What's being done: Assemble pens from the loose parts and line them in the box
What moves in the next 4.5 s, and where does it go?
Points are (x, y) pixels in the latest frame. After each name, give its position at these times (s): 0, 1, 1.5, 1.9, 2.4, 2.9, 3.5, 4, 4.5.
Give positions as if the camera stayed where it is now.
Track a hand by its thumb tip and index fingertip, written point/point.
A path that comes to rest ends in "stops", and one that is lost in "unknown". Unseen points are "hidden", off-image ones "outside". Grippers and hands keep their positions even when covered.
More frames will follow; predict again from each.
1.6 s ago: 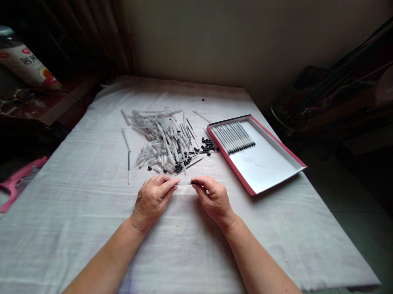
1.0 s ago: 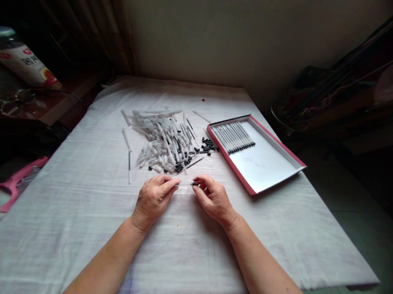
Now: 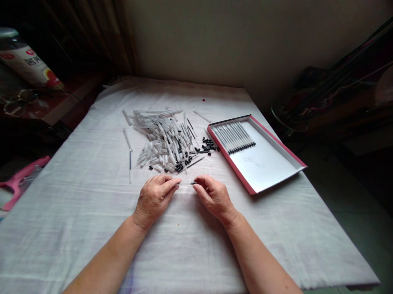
clear pen barrel: (179, 184) (180, 182) (182, 181) (185, 181) (186, 185) (185, 183) (194, 170) (188, 176) (189, 183)
small black pen plug: (194, 184) (201, 179) (201, 179) (204, 178) hidden hidden hidden hidden hidden
translucent pen cap: hidden hidden hidden hidden hidden (157, 164) (164, 164) (167, 168) (176, 179)
left hand: (176, 186)/(181, 181) (173, 186)/(174, 182) (174, 184)/(173, 181) (176, 186)/(176, 181) (177, 187)/(178, 184) (156, 170)/(158, 164) (164, 165)/(164, 159) (169, 167)/(167, 164) (181, 184)/(181, 181)
right hand: (195, 186)/(193, 183) (202, 182)/(201, 180) (201, 180)/(202, 182) (203, 177)/(205, 181) (197, 183)/(195, 176) (199, 183)/(196, 182) (206, 176)/(201, 172) (201, 179)/(197, 179) (199, 188)/(193, 186)

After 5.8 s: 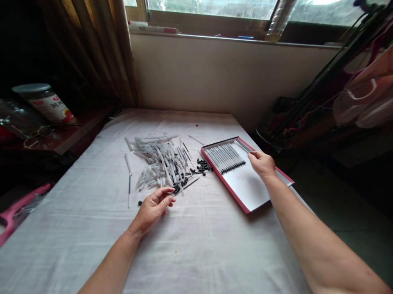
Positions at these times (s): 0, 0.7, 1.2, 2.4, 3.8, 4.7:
clear pen barrel: (166, 195) (169, 195) hidden (160, 186) (177, 201) (171, 201)
thin ink refill: hidden hidden hidden (191, 177) (204, 190) (203, 188)
left hand: (175, 196)/(173, 190) (175, 196)/(174, 194) (173, 195)/(174, 193) (162, 187)/(167, 183) (177, 206)/(179, 197) (171, 206)/(174, 199)
right hand: (248, 155)/(247, 154) (242, 154)/(238, 151) (241, 154)/(239, 149) (203, 178)/(201, 176) (211, 187)/(221, 173) (211, 186)/(218, 175)

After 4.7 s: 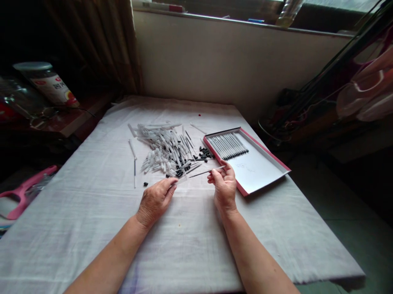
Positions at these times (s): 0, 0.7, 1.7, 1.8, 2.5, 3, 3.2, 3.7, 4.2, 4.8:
clear pen barrel: (175, 183) (170, 180) (178, 184) (179, 184) (180, 186) (181, 187) (181, 188) (181, 186) (181, 187) (183, 184)
small black pen plug: hidden (187, 171) (192, 182) (192, 182) (192, 184) (193, 187) (193, 187) (193, 185) (192, 186) (199, 180)
left hand: (174, 187)/(177, 181) (168, 181)/(170, 176) (177, 188)/(179, 183) (177, 189)/(179, 183) (178, 189)/(181, 185) (179, 190)/(182, 186) (179, 191)/(182, 187) (179, 190)/(181, 186) (179, 190)/(182, 186) (176, 185)/(174, 189)
right hand: (213, 170)/(219, 160) (190, 178)/(184, 169) (193, 184)/(188, 180) (193, 185)/(188, 181) (193, 186)/(189, 183) (193, 188)/(191, 185) (194, 185)/(193, 190) (194, 185)/(192, 184) (194, 187)/(193, 189) (201, 181)/(199, 181)

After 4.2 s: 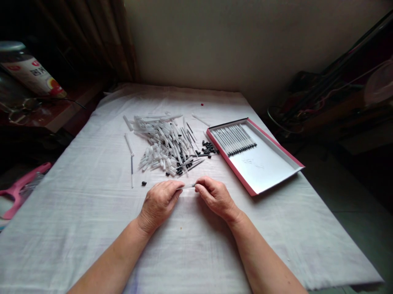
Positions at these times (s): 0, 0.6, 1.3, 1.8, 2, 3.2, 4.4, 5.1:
clear pen barrel: (182, 187) (185, 184) (194, 183) (205, 181) (204, 184) (199, 184) (195, 190) (255, 129)
small black pen plug: (195, 185) (203, 180) (207, 177) hidden hidden hidden hidden hidden
translucent pen cap: hidden hidden hidden hidden (187, 155) (180, 172) (183, 187) hidden
left hand: (180, 190)/(183, 186) (177, 186)/(175, 189) (179, 184)/(178, 184) (190, 159)/(187, 156) (192, 159)/(188, 159) (182, 172)/(178, 166) (190, 190)/(189, 189) (178, 176)/(179, 170)
right hand: (197, 187)/(195, 189) (204, 181)/(202, 181) (208, 177)/(205, 176) (204, 183)/(201, 184) (205, 185)/(201, 186) (203, 186)/(198, 186) (201, 191)/(197, 192) (258, 136)/(255, 133)

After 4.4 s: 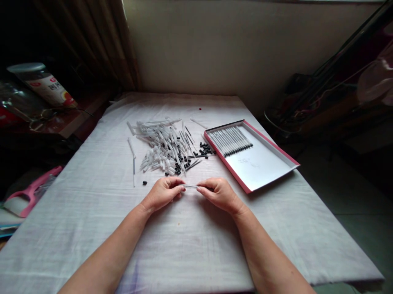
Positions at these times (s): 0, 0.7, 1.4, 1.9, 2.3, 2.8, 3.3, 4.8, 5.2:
clear pen barrel: (190, 186) (249, 131) (243, 133) stops
clear pen barrel: hidden hidden hidden hidden hidden (164, 173) (175, 170) stops
thin ink refill: hidden hidden hidden hidden (181, 137) (187, 135) (183, 159) (204, 156) (189, 161)
left hand: (187, 189)/(187, 188) (175, 175)/(176, 170) (172, 173)/(175, 169) (168, 170)/(173, 167) (168, 169)/(172, 167) (168, 171)/(173, 168) (172, 177)/(173, 168) (168, 174)/(172, 168) (171, 176)/(175, 169)
right hand: (198, 189)/(194, 190) (253, 137)/(251, 134) (246, 137)/(243, 133) (231, 130)/(228, 127) (178, 146)/(180, 143) (192, 141)/(191, 142) (182, 159)/(180, 161) (222, 146)/(221, 148) (189, 162)/(188, 162)

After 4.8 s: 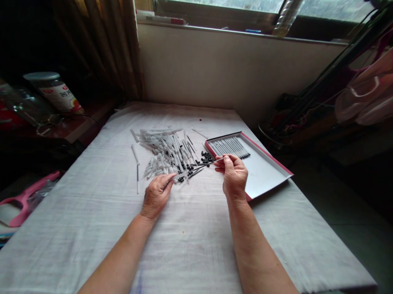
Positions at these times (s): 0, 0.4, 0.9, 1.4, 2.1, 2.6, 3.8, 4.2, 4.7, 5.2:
clear pen barrel: (175, 177) (177, 178) (174, 176) (175, 177) (183, 183) (184, 183) (185, 185) stops
thin ink refill: (208, 163) (194, 168) hidden hidden hidden hidden hidden hidden hidden hidden
small black pen plug: hidden hidden hidden (190, 169) (200, 182) (200, 182) (201, 184) stops
left hand: (172, 181)/(176, 175) (176, 183)/(179, 176) (173, 180)/(175, 176) (174, 181)/(176, 177) (181, 186)/(184, 181) (182, 187)/(185, 182) stops
right hand: (225, 155)/(224, 156) (194, 169)/(192, 169) (191, 172)/(189, 170) (192, 172)/(188, 169) (200, 182)/(198, 179) (200, 184)/(197, 182) (200, 185)/(198, 185) (201, 185)/(199, 186) (201, 187)/(199, 184) (204, 185)/(202, 185)

